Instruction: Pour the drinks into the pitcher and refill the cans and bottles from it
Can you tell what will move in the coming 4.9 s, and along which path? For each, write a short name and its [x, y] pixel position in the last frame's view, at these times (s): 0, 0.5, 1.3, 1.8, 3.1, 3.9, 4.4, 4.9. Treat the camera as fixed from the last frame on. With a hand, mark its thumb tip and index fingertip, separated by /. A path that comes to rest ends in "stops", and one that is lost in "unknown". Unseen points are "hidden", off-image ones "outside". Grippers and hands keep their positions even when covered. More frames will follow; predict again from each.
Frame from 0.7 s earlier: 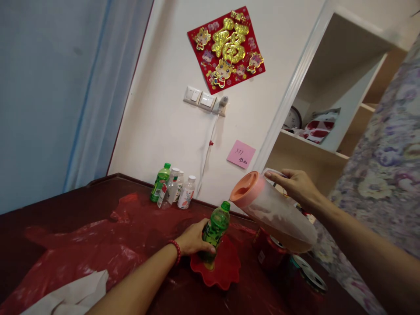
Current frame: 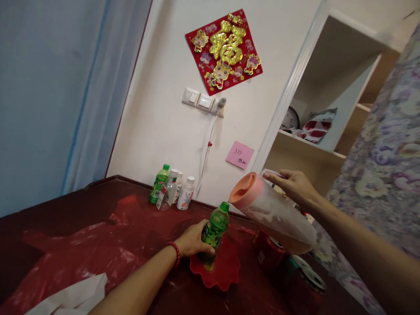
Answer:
clear pitcher with orange lid: [274, 214] [274, 213] [273, 213] [273, 214] [244, 198] [233, 200] stops
green bottle cap: hidden hidden hidden hidden hidden outside [201, 312] [211, 293]
left hand: [214, 256]/[214, 229] [214, 255]/[213, 230] [214, 255]/[213, 230] [214, 255]/[213, 230] [217, 250]/[216, 224] [221, 249]/[218, 223] [219, 253]/[216, 226] [216, 254]/[215, 227]
right hand: [265, 173]/[270, 183] [264, 173]/[269, 183] [264, 173]/[272, 184] [264, 174]/[270, 183] [261, 179]/[267, 194] [244, 201]/[247, 204] outside [209, 299]/[203, 289]

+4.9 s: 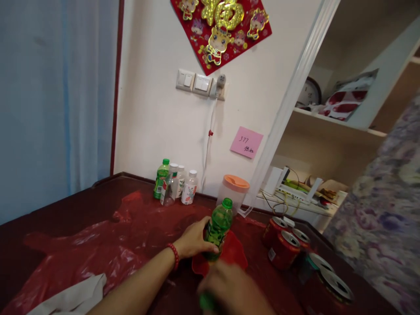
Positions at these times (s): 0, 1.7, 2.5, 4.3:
green plastic bottle: [219, 227] [218, 228] [217, 227] [222, 179]
green bottle cap: [207, 303] hidden [225, 199] [224, 153]
left hand: [218, 252]/[217, 223] [219, 254]/[217, 223] [221, 249]/[223, 218] [232, 186]/[224, 173]

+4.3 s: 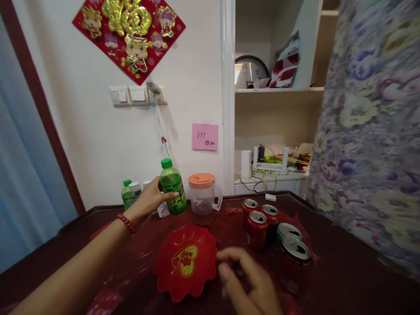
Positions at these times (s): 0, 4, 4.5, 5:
green plastic bottle: [173, 188] [210, 211] stops
green bottle cap: [167, 163] [198, 187] stops
small clear bottle with white label: [163, 208] [167, 200] [165, 212] [156, 252]
white bottle cap: hidden [164, 187] [167, 200] [137, 259]
left hand: [180, 193]/[175, 181] [170, 203]/[159, 199] [167, 223]/[159, 200] [146, 265]/[151, 231]

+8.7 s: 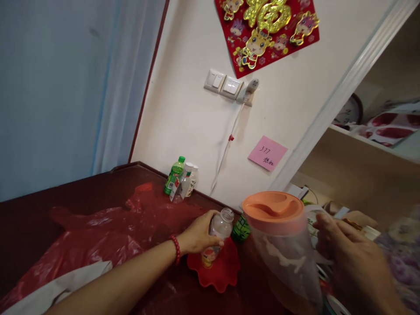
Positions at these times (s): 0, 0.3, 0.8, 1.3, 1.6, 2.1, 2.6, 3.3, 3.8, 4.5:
clear pitcher with orange lid: [283, 249] [283, 245] [282, 241] [284, 238] [284, 236] [286, 235] [291, 233] [293, 231] stops
right hand: [317, 219]/[311, 229] [301, 207]/[306, 224] [293, 198]/[296, 211] [284, 194]/[290, 205] [282, 193]/[288, 204] [283, 192]/[290, 202] [287, 188]/[292, 195] [288, 185]/[293, 192] [289, 183]/[296, 190] [289, 181]/[295, 187]

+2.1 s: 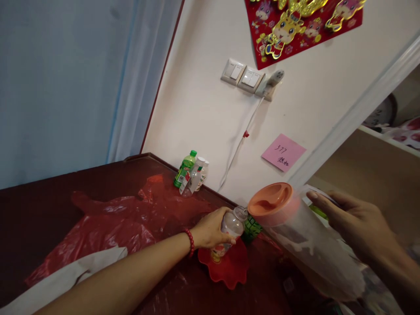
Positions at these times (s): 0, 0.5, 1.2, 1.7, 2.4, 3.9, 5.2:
clear pitcher with orange lid: [306, 240] [311, 238] [315, 237] [316, 236] [316, 235] [312, 235] [308, 233]
right hand: [309, 195]/[313, 206] [315, 192]/[315, 199] [317, 188]/[318, 196] [319, 186]/[321, 194] [319, 185]/[320, 191] [312, 186]/[323, 203] [307, 185]/[320, 202]

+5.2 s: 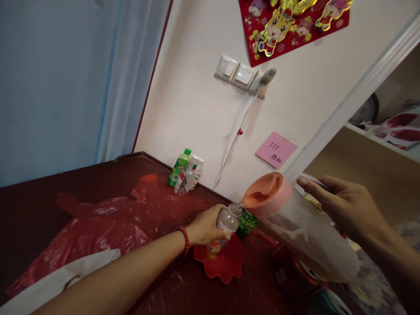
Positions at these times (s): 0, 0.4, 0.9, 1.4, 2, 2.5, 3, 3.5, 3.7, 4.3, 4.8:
right hand: [299, 181]/[311, 197] [297, 180]/[310, 198] [298, 181]/[303, 193] [298, 183]/[302, 193] [299, 185]/[305, 199] [298, 186]/[306, 201] [297, 186]/[310, 204] [296, 185]/[306, 203] stops

